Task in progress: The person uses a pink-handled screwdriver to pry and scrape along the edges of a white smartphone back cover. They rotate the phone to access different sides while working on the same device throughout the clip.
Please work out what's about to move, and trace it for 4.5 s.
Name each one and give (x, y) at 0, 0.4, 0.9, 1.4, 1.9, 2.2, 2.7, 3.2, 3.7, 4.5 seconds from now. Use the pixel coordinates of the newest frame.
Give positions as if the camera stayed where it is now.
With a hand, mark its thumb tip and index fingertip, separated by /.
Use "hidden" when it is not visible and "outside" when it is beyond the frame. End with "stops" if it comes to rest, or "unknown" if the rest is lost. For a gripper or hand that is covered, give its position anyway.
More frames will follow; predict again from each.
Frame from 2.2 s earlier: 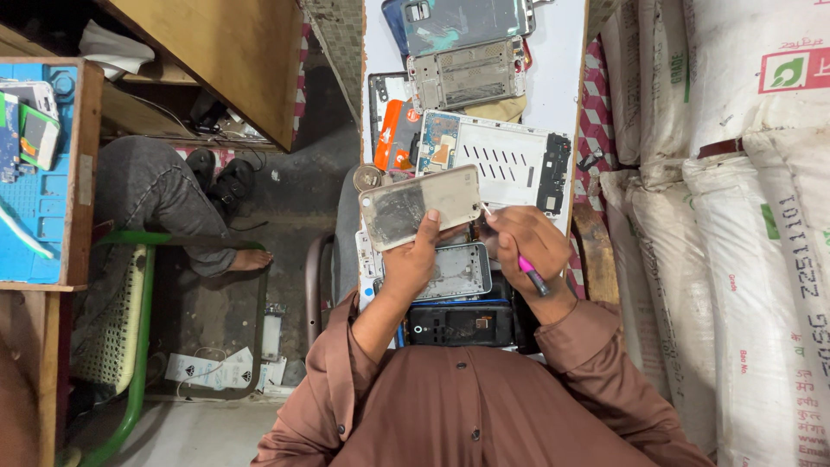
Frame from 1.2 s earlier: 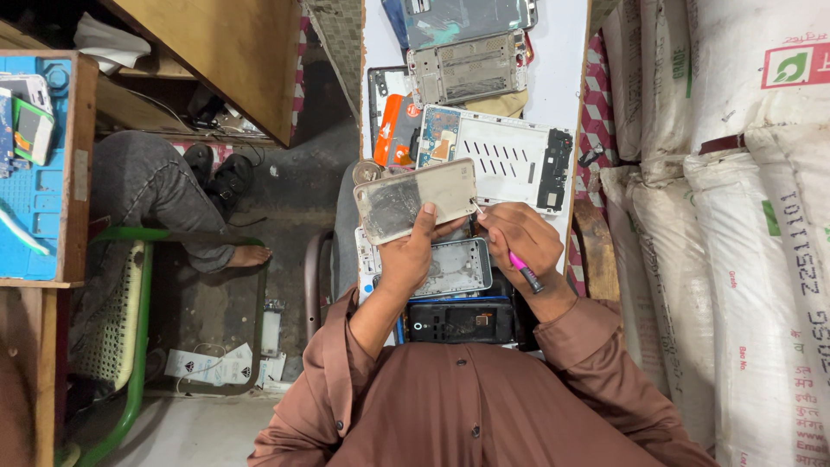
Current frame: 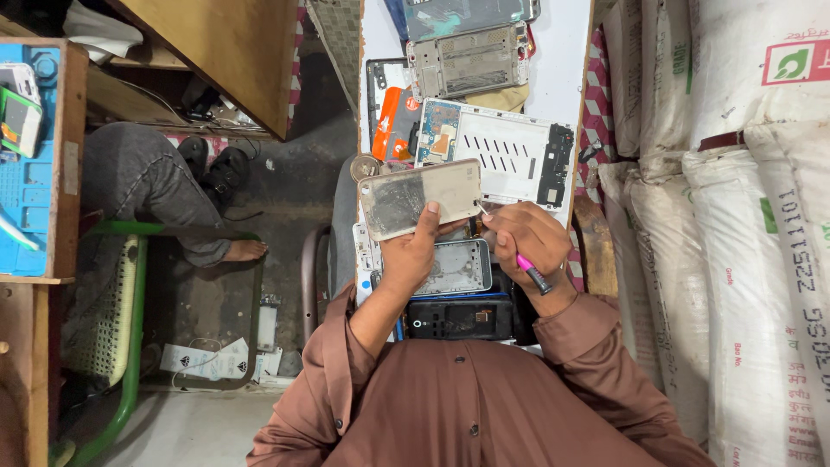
worn white smartphone back cover: (421, 198) (418, 200) (418, 200) (418, 200) (415, 201) (416, 201) (417, 201) (429, 208) (428, 204) (439, 199)
pink-handled screwdriver: (514, 248) (509, 247) (503, 250) (509, 253) (509, 251) (507, 255) (510, 250) (523, 253) (524, 240) (577, 218)
left hand: (432, 205)/(439, 189) (431, 204)/(439, 190) (431, 203)/(438, 188) (431, 208)/(432, 188) (429, 207)/(429, 187) (429, 207)/(430, 187) (431, 208)/(434, 189) (440, 212)/(431, 196) (442, 212)/(438, 199) (455, 206)/(449, 190)
right hand: (498, 226)/(492, 219) (490, 218)/(487, 216) (483, 216)/(483, 215) (491, 221)/(490, 217) (488, 221)/(487, 217) (485, 230)/(482, 224) (492, 223)/(489, 217) (504, 224)/(501, 227) (497, 210)/(504, 203) (566, 200)/(554, 186)

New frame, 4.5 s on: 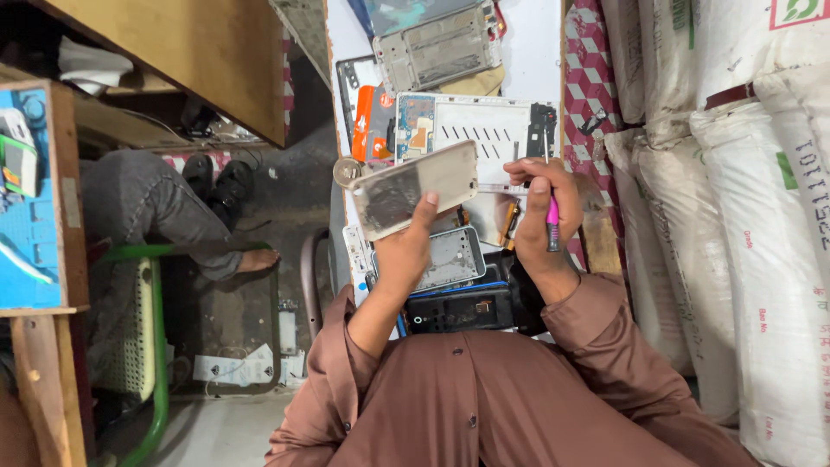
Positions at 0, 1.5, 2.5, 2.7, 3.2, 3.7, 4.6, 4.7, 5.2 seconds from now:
worn white smartphone back cover: (415, 189) (309, 154) (331, 230) (348, 247) (359, 287) (395, 202) (408, 173) (404, 170) (417, 175)
pink-handled screwdriver: (551, 196) (546, 206) (505, 230) (521, 237) (492, 263) (498, 269) (476, 276) (487, 275) (472, 265)
left hand: (432, 195)/(425, 179) (311, 159)/(310, 143) (341, 238)/(338, 214) (359, 255)/(356, 232) (397, 279)/(407, 212) (443, 267)/(410, 204) (378, 196)/(431, 158) (374, 185)/(433, 156) (374, 186)/(451, 170)
right hand: (538, 179)/(526, 165) (533, 185)/(524, 173) (474, 213)/(482, 183) (462, 259)/(483, 201) (447, 275)/(454, 244) (454, 262)/(461, 247) (438, 290)/(434, 250) (472, 289)/(447, 247) (445, 260)/(446, 248)

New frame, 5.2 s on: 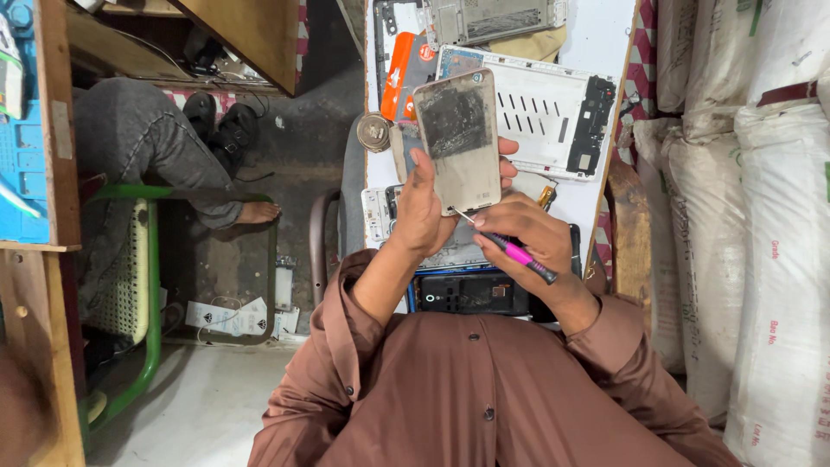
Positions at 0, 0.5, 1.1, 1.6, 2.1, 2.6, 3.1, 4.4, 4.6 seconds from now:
worn white smartphone back cover: (459, 141) (451, 145) (445, 143) (454, 145) (453, 150) (450, 149) (451, 149) (438, 152) (437, 153)
pink-handled screwdriver: (507, 246) (515, 244) (517, 243) (518, 244) (509, 262) (497, 270) (498, 272) (507, 264) (508, 258)
left hand: (412, 150)/(494, 140) (421, 166)/(487, 117) (432, 163)/(480, 114) (434, 155)/(484, 115) (437, 153)/(482, 118) (435, 151)/(477, 114) (439, 150)/(478, 113) (411, 160)/(469, 119) (412, 159)/(469, 118)

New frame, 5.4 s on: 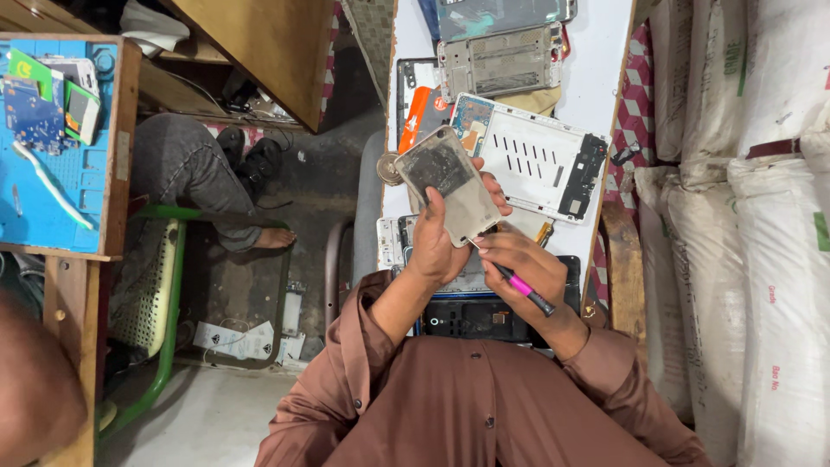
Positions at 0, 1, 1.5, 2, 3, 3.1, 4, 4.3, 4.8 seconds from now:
worn white smartphone back cover: (449, 185) (464, 197) (469, 196) (476, 193) (488, 201) stops
pink-handled screwdriver: (511, 276) (522, 282) (526, 276) (529, 269) (548, 275) (553, 272) (539, 265) stops
left hand: (426, 190)/(478, 163) (439, 200)/(490, 171) (448, 194)/(495, 168) (454, 192)/(502, 167) (467, 200)/(515, 173) (468, 200)/(514, 172) (472, 192)/(515, 173) (466, 193)/(509, 174) (462, 195)/(511, 174)
right hand: (486, 257)/(487, 250) (492, 261)/(493, 253) (498, 261)/(499, 251) (500, 261)/(499, 247) (521, 279)/(509, 240) (531, 277)/(512, 239) (518, 251)/(501, 240) stops

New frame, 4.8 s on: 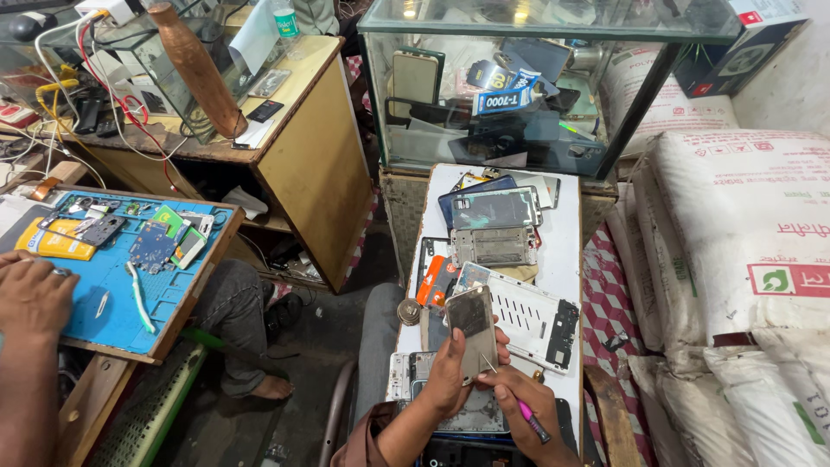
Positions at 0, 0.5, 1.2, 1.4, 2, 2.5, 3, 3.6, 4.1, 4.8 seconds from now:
right hand: (500, 384)/(486, 377) (507, 391)/(505, 370) (495, 396)/(493, 388) stops

